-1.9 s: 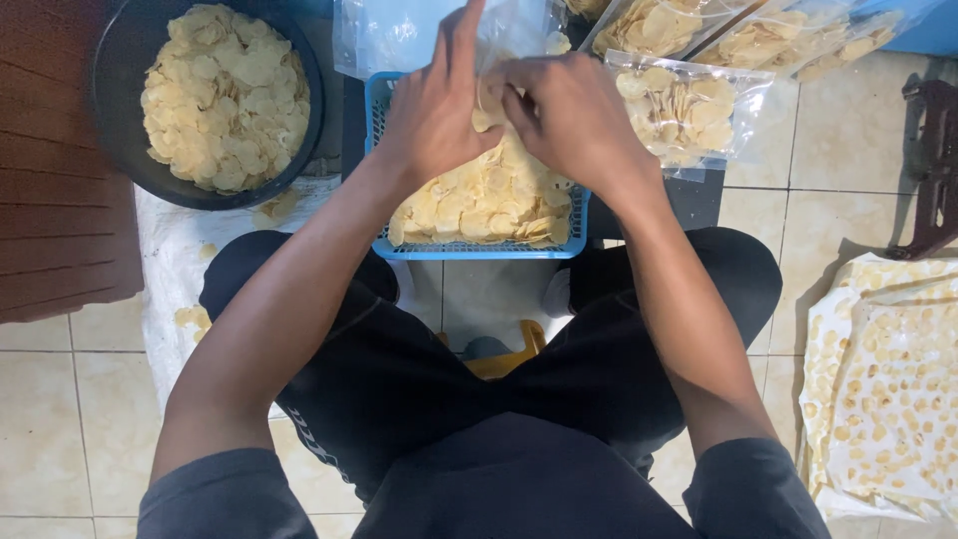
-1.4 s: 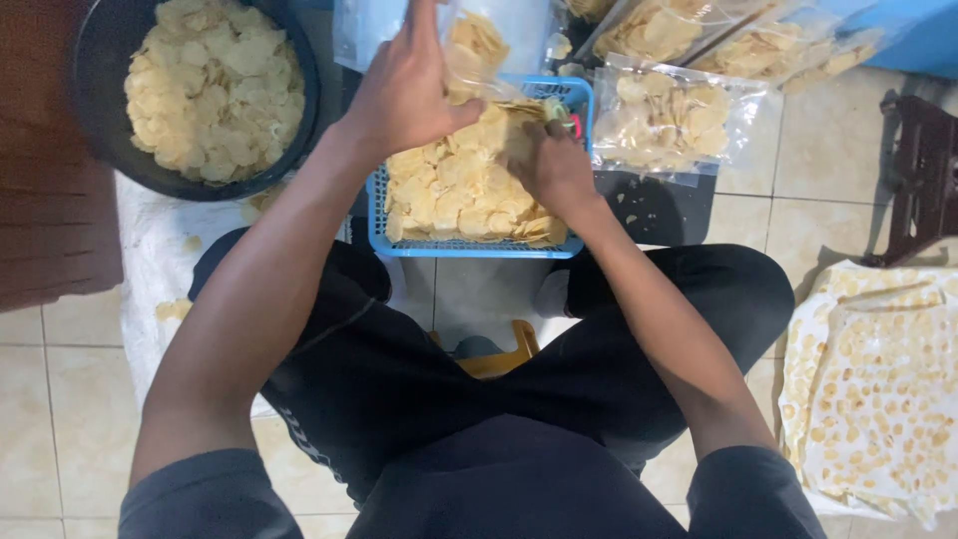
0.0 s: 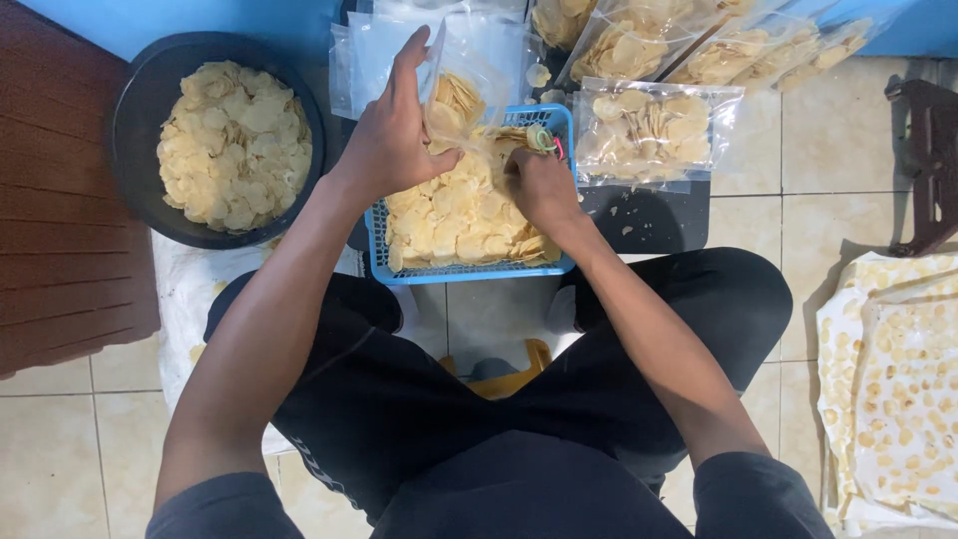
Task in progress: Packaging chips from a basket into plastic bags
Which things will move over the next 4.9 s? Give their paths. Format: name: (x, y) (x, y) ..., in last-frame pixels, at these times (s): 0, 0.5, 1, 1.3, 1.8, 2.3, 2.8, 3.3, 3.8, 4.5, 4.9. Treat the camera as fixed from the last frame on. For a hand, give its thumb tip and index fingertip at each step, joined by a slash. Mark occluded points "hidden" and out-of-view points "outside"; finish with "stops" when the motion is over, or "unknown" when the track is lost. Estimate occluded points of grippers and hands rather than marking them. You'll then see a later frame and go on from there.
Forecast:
small stack of chips: (513, 165) (509, 89) hidden hidden hidden hidden hidden hidden hidden hidden hidden
small stack of chips: hidden hidden hidden hidden hidden hidden hidden hidden hidden (528, 147) (502, 90)
left hand: (464, 153)/(427, 37) (474, 154)/(438, 40) (483, 163)/(455, 51) (486, 158)/(459, 51) (469, 134)/(420, 26) (464, 134)/(418, 45) (466, 135)/(418, 37) (468, 135)/(425, 35) (467, 136)/(426, 41) (471, 142)/(428, 33) (476, 143)/(433, 34)
right hand: (518, 177)/(513, 173) (511, 91)/(516, 95) (480, 132)/(486, 125) (498, 124)/(489, 141) (536, 76)/(526, 79) (525, 209)/(530, 179) (551, 183)/(532, 167) (552, 184)/(545, 179) (532, 179)/(540, 167) (522, 154)/(523, 156) (496, 98)/(506, 90)

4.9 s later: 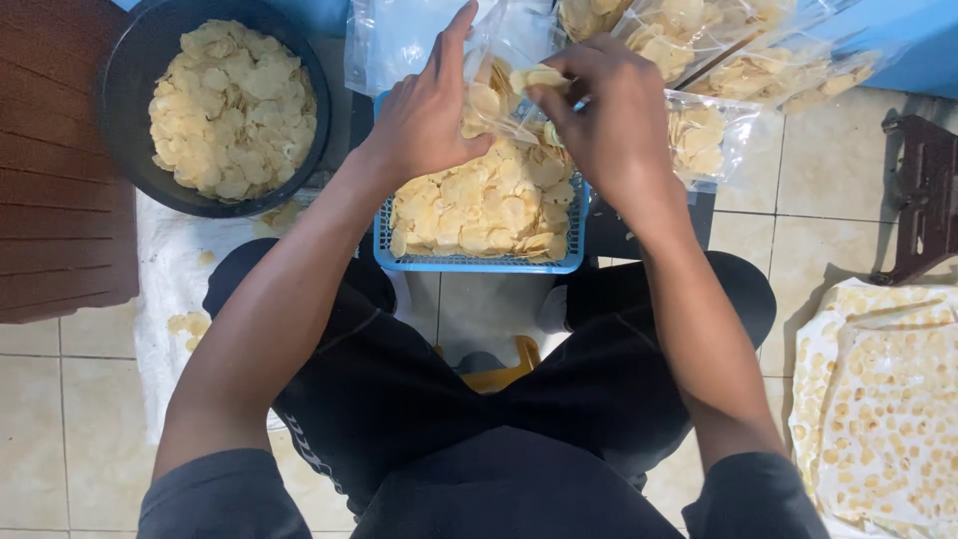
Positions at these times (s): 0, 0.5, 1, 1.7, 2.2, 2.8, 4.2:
left hand: (498, 133)/(472, 14) (500, 138)/(487, 24) (505, 135)/(487, 21) (492, 124)/(464, 21) (489, 124)/(466, 17) (492, 127)/(469, 14) (499, 134)/(497, 30)
right hand: (532, 88)/(544, 81) (498, 120)/(504, 111) (506, 106)/(502, 102) (544, 186)/(540, 189) (503, 195)/(502, 194) (544, 126)/(548, 149) (530, 95)/(513, 104)

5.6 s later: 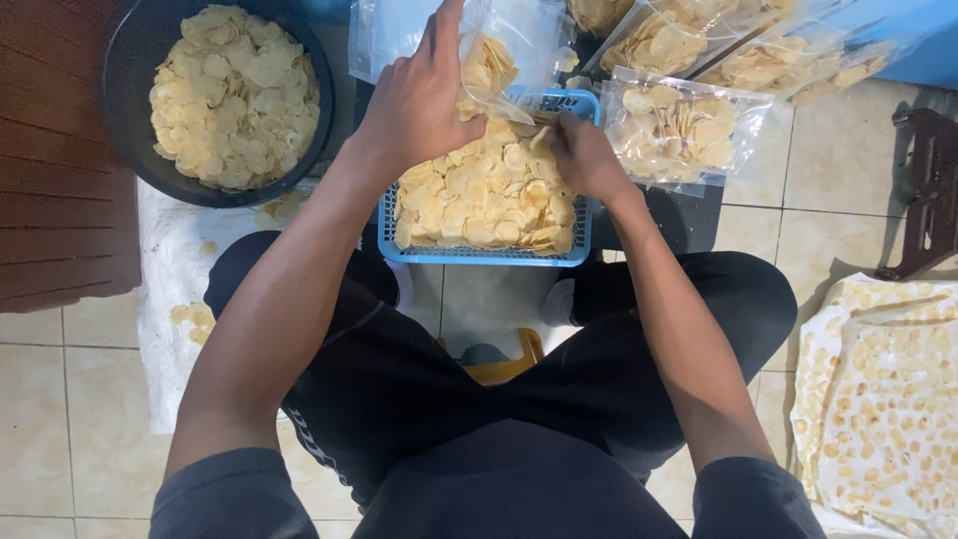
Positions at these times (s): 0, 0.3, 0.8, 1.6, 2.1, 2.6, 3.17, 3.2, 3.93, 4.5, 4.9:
clear plastic bag partly filled with chips: (493, 64) (494, 64) (494, 63) (496, 66) (495, 66) (497, 66) (497, 67) (498, 67) (507, 74) (507, 78) (501, 69)
small stack of chips: (543, 141) (555, 128) (557, 133) hidden hidden hidden hidden hidden (561, 41) hidden hidden
left hand: (490, 112)/outside (489, 111)/outside (489, 110)/outside (493, 114)/outside (490, 113)/outside (493, 115)/outside (492, 113)/outside (491, 112)/outside (501, 120)/outside (499, 126)/(490, 1) (493, 118)/outside
right hand: (551, 134)/(560, 144) (566, 114)/(560, 114) (566, 128)/(562, 127) (528, 162)/(528, 163) (568, 137)/(561, 140) (537, 161)/(536, 121) (556, 138)/(541, 130) (554, 133)/(541, 122) (570, 42)/(576, 22) (546, 98)/(515, 67) (570, 139)/(565, 161)

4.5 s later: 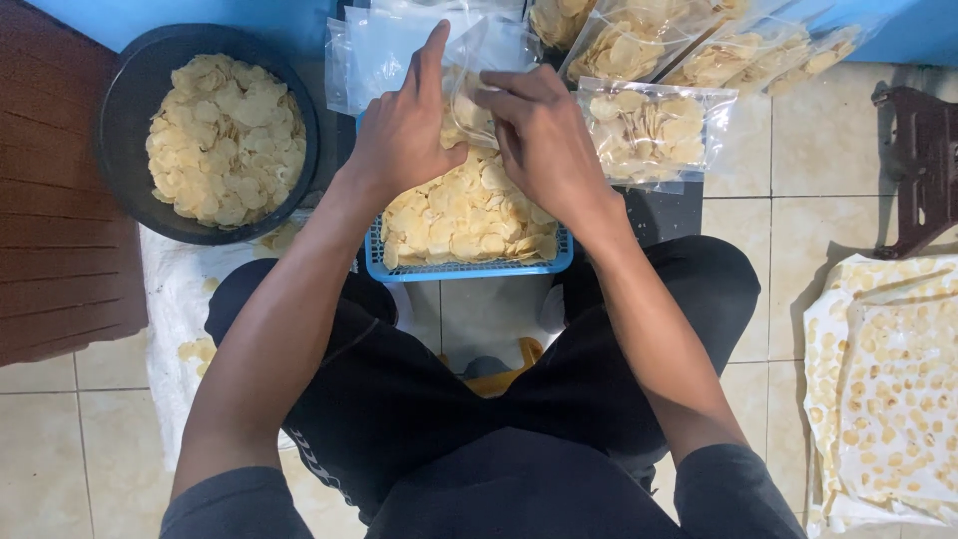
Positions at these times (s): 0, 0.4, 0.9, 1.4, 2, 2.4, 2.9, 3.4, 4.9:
left hand: (469, 144)/(444, 30) (463, 137)/(428, 23) (461, 135)/(425, 26) (463, 135)/(428, 25) (462, 135)/(426, 28) (461, 136)/(426, 28) (461, 136)/(428, 32) (463, 136)/(428, 28) (464, 129)/(421, 26)
right hand: (505, 114)/(471, 89) (540, 150)/(538, 170) (518, 156)/(514, 161) (510, 167)/(516, 178) (547, 153)/(534, 147) (524, 147)/(507, 146) (538, 146)/(531, 146) (520, 154)/(506, 151) (510, 170)/(504, 166)

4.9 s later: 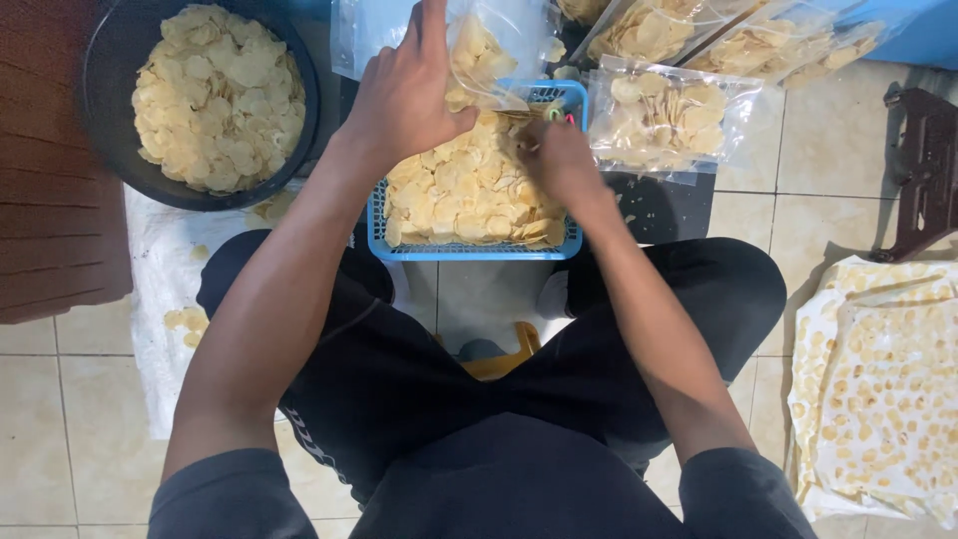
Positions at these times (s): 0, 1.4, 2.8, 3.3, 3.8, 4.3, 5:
clear plastic bag partly filled with chips: (485, 54) (485, 55) (486, 62) (486, 54) (492, 67) (486, 65) (476, 16)
small stack of chips: hidden (529, 121) (568, 32) (492, 44) hidden hidden hidden
left hand: (481, 102)/outside (482, 103)/outside (478, 109)/outside (494, 112)/outside (484, 126)/outside (498, 131)/outside (504, 69)/outside
right hand: (524, 149)/(517, 145) (556, 119)/(539, 114) (575, 38)/(588, 29) (517, 40)/(511, 65) (500, 61)/(495, 52) (489, 56)/(487, 54) (513, 55)/(518, 29)

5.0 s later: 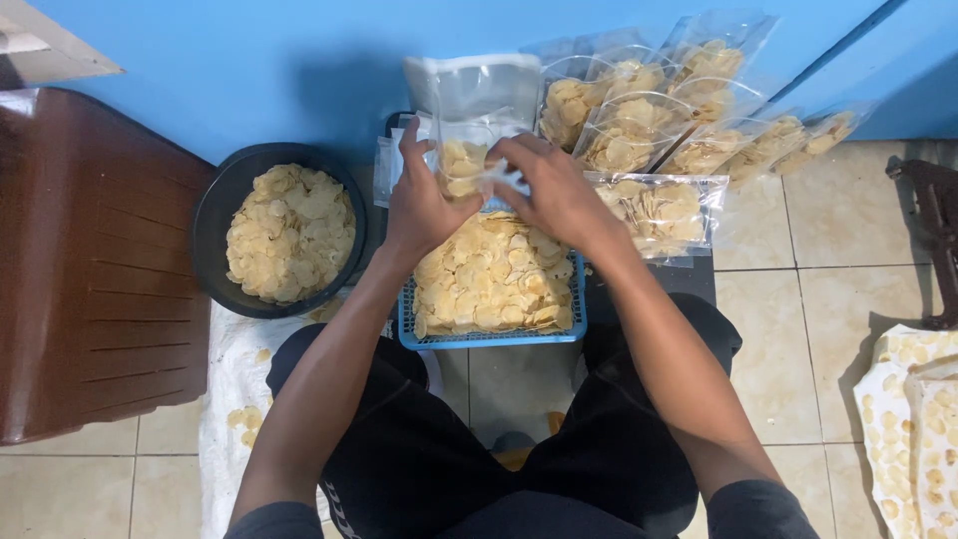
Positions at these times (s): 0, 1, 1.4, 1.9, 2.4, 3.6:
left hand: (490, 192)/(420, 119) (487, 202)/(425, 126) (489, 191)/(423, 123) (492, 200)/(432, 128) stops
right hand: (489, 185)/(492, 168) (513, 266)/(523, 243) (503, 257)/(480, 228) (524, 227)/(517, 213) (534, 246)/(539, 235) (541, 225)/(525, 215)

